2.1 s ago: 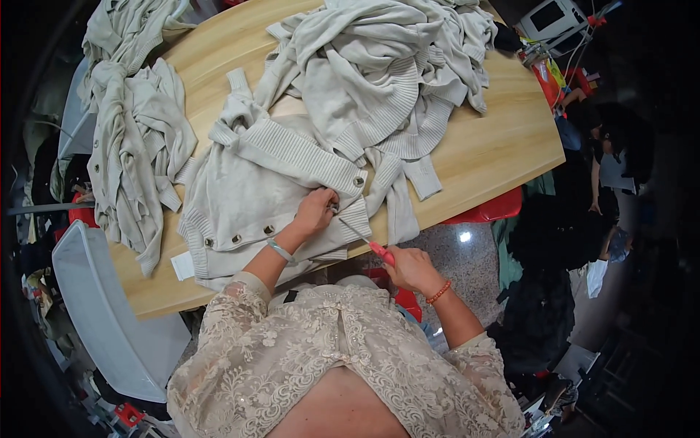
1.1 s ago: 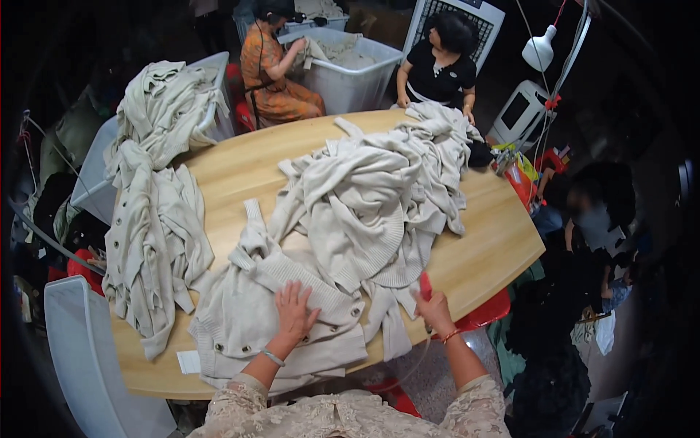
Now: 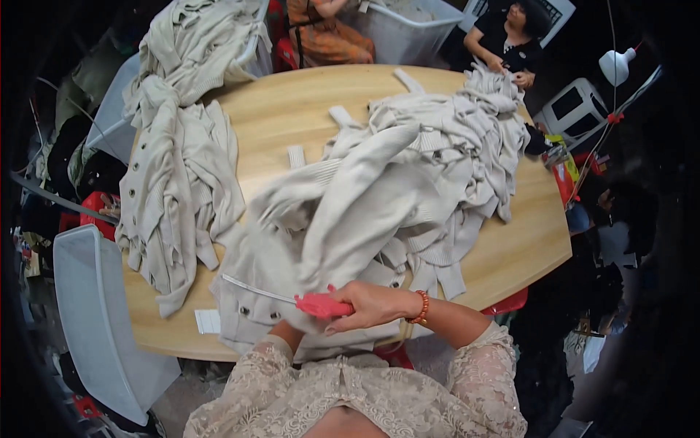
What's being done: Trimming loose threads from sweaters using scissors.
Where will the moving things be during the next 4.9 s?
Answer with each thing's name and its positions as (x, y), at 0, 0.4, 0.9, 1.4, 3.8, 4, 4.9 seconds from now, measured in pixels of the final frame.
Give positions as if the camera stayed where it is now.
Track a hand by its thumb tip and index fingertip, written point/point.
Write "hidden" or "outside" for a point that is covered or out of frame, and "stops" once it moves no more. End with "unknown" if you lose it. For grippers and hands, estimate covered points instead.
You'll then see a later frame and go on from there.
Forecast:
red-handled thread trimming tool: (313, 304) (385, 241) (338, 234) (487, 317) (385, 331) (399, 331) (444, 295)
beige buttoned knit cardigan: (345, 214) (302, 259) (318, 265) (349, 289) (296, 301) (303, 303) (302, 309)
left hand: (341, 293)/(337, 279) (359, 306)/(357, 293) (280, 306)/(276, 296) (304, 273)/(294, 250) (298, 336)/(302, 324) (293, 343)/(288, 329) (232, 340)/(237, 337)
right hand: (335, 319)/(329, 304) (373, 269)/(381, 261) (346, 262)/(350, 253) (466, 328)/(464, 326) (376, 355)/(374, 341) (390, 355)/(390, 338) (432, 321)/(431, 314)

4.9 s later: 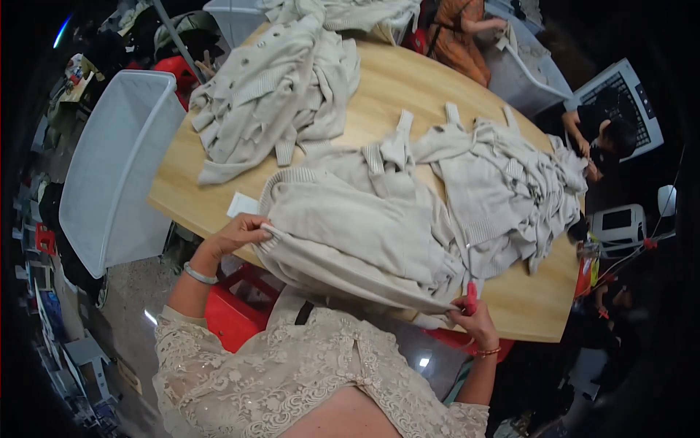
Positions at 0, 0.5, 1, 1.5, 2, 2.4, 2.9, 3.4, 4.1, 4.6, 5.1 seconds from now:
red-handled thread trimming tool: (470, 295) (470, 298) (454, 337) (414, 303) (426, 324) (390, 294) (359, 246) (395, 247) (386, 192) (500, 185) (431, 295)
beige buttoned knit cardigan: (350, 243) (361, 250) (351, 243) (352, 244) (349, 239) (347, 240) (352, 244) (350, 243) (345, 227) (370, 224) (348, 240)
left hand: (269, 236)/(274, 236) (330, 252)/(337, 234) (406, 304)/(430, 285) (408, 301)/(430, 284) (405, 303)/(426, 282) (337, 247)/(332, 216) (288, 201)/(290, 194) (318, 186)/(320, 175) (282, 202)/(282, 193) (272, 175)/(269, 167) (279, 239)/(283, 222)
right hand: (450, 312)/(451, 307) (469, 309)/(480, 301) (452, 346)/(455, 343) (414, 317)/(420, 314) (423, 337)/(430, 335) (393, 311)/(399, 303) (362, 261)/(371, 265) (393, 260)/(398, 265) (394, 216)/(397, 210) (493, 211)/(499, 200) (442, 305)/(447, 296)

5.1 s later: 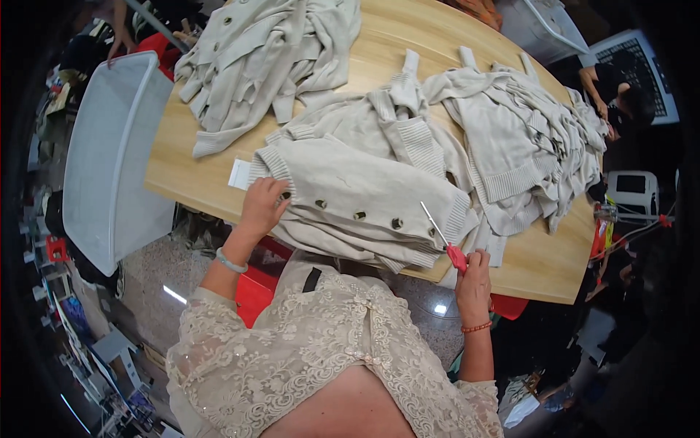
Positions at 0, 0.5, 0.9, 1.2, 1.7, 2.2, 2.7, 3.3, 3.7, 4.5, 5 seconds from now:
red-handled thread trimming tool: (454, 253) (366, 245) (375, 243) (384, 258) (412, 271) (432, 283) (443, 293) (447, 301) (505, 266) (560, 138) (449, 203)
beige buttoned knit cardigan: (361, 197) (363, 201) (355, 194) (361, 197) (356, 197) (361, 198) (362, 202) (361, 197) (374, 203) (344, 186) (344, 186)
beige buttoned knit cardigan: (505, 137) (505, 137) (505, 137) (505, 137) (505, 137) (505, 137) (505, 137) (505, 137) (505, 137) (503, 147) (508, 157)
left hand: (285, 202)/(286, 184) (296, 208)/(295, 206) (315, 214)/(313, 199) (324, 214)/(324, 208) (359, 221)/(362, 214) (394, 229)/(401, 219) (419, 240)/(430, 230) (433, 245)/(440, 240) (438, 219)/(444, 203) (418, 204)/(423, 182) (414, 198)/(421, 177)
right hand: (466, 264)/(471, 255) (372, 261)/(378, 248) (388, 261)/(383, 245) (390, 277)/(396, 266) (415, 289)/(420, 278) (432, 297)/(437, 289) (439, 306)/(445, 299) (443, 315)/(450, 312) (496, 270)/(491, 278) (548, 146)/(556, 148) (449, 240)/(451, 218)

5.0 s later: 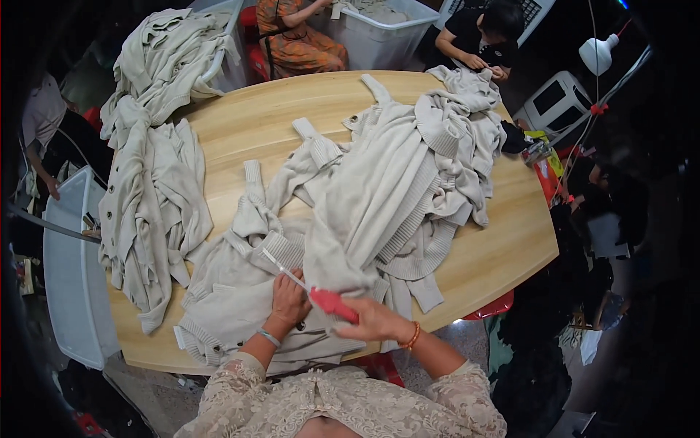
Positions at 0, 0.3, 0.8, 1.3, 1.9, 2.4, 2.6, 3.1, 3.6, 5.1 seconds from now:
red-handled thread trimming tool: (324, 299) (323, 345) (380, 309) (378, 248) (284, 275) (294, 260) (297, 260) (294, 259) (286, 266) (421, 248)
beige buttoned knit cardigan: (372, 208) (360, 230) (351, 249) (357, 236) (320, 236) (307, 227) (310, 224) (323, 227) (336, 219) (376, 220)
left hand: (313, 295)/(307, 275) (311, 290)/(309, 273) (320, 288)/(310, 267) (312, 325)/(304, 308) (246, 348)/(234, 331) (118, 375)/(105, 360) (94, 423)/(80, 400) unknown
right hand: (339, 332)/(335, 309) (331, 379)/(319, 351) (362, 332)/(368, 321) (373, 272)/(370, 253) (293, 299)/(293, 283) (304, 284)/(302, 264) (308, 284)/(307, 265) (306, 284)/(310, 274) (299, 288)/(298, 277) (400, 273)/(419, 259)

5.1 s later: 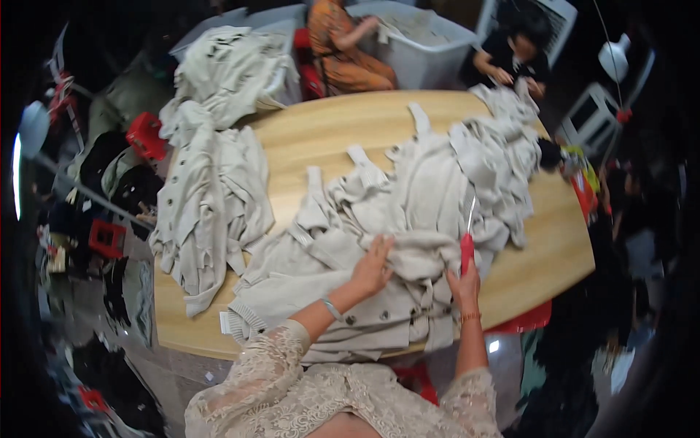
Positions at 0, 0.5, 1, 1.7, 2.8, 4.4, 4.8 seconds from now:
red-handled thread trimming tool: (467, 246) (552, 217) (394, 228) (369, 276) (493, 146) (532, 328) (616, 298)
beige buttoned knit cardigan: (427, 219) (466, 230) (337, 229) (359, 234) (366, 218) (439, 260) (482, 250)
left hand: (389, 271)/(390, 236) (409, 202)/(413, 186) (209, 242)/(204, 229) (288, 284)/(290, 281) (312, 322)/(294, 299) (419, 229)/(432, 202) (488, 143)/(483, 155)
right hand: (447, 270)/(464, 258) (509, 255)/(517, 239) (392, 270)/(388, 249) (370, 308)/(378, 288) (482, 175)/(482, 171) (484, 355)/(480, 344) (586, 307)/(587, 303)

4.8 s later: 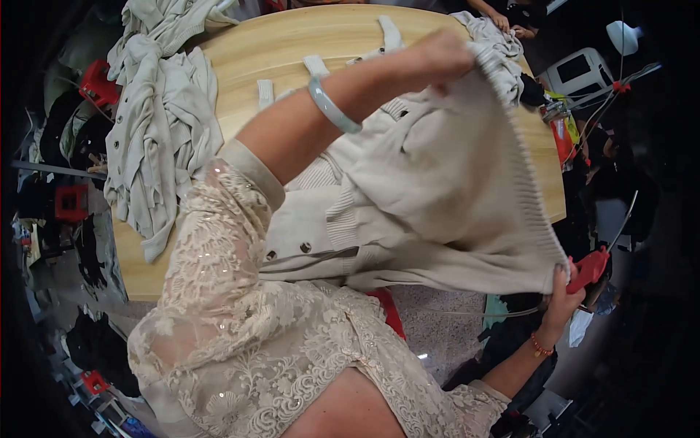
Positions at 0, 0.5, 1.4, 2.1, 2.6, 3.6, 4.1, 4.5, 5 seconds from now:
red-handled thread trimming tool: (592, 266) hidden (314, 174) (237, 149) (451, 195) (429, 262) (336, 269) (312, 270) (260, 268)
beige buttoned knit cardigan: (454, 181) (477, 144) (324, 149) (282, 164) (188, 212) (314, 204) (309, 206) (297, 212) (309, 218)
right hand: (560, 266)/(561, 262) (633, 73)/(634, 88) (317, 201)/(316, 191) (225, 195)/(235, 163) (420, 221)/(416, 208) (427, 274)/(433, 264) (348, 283)/(354, 271) (324, 286)/(327, 272) (275, 285)/(281, 276)

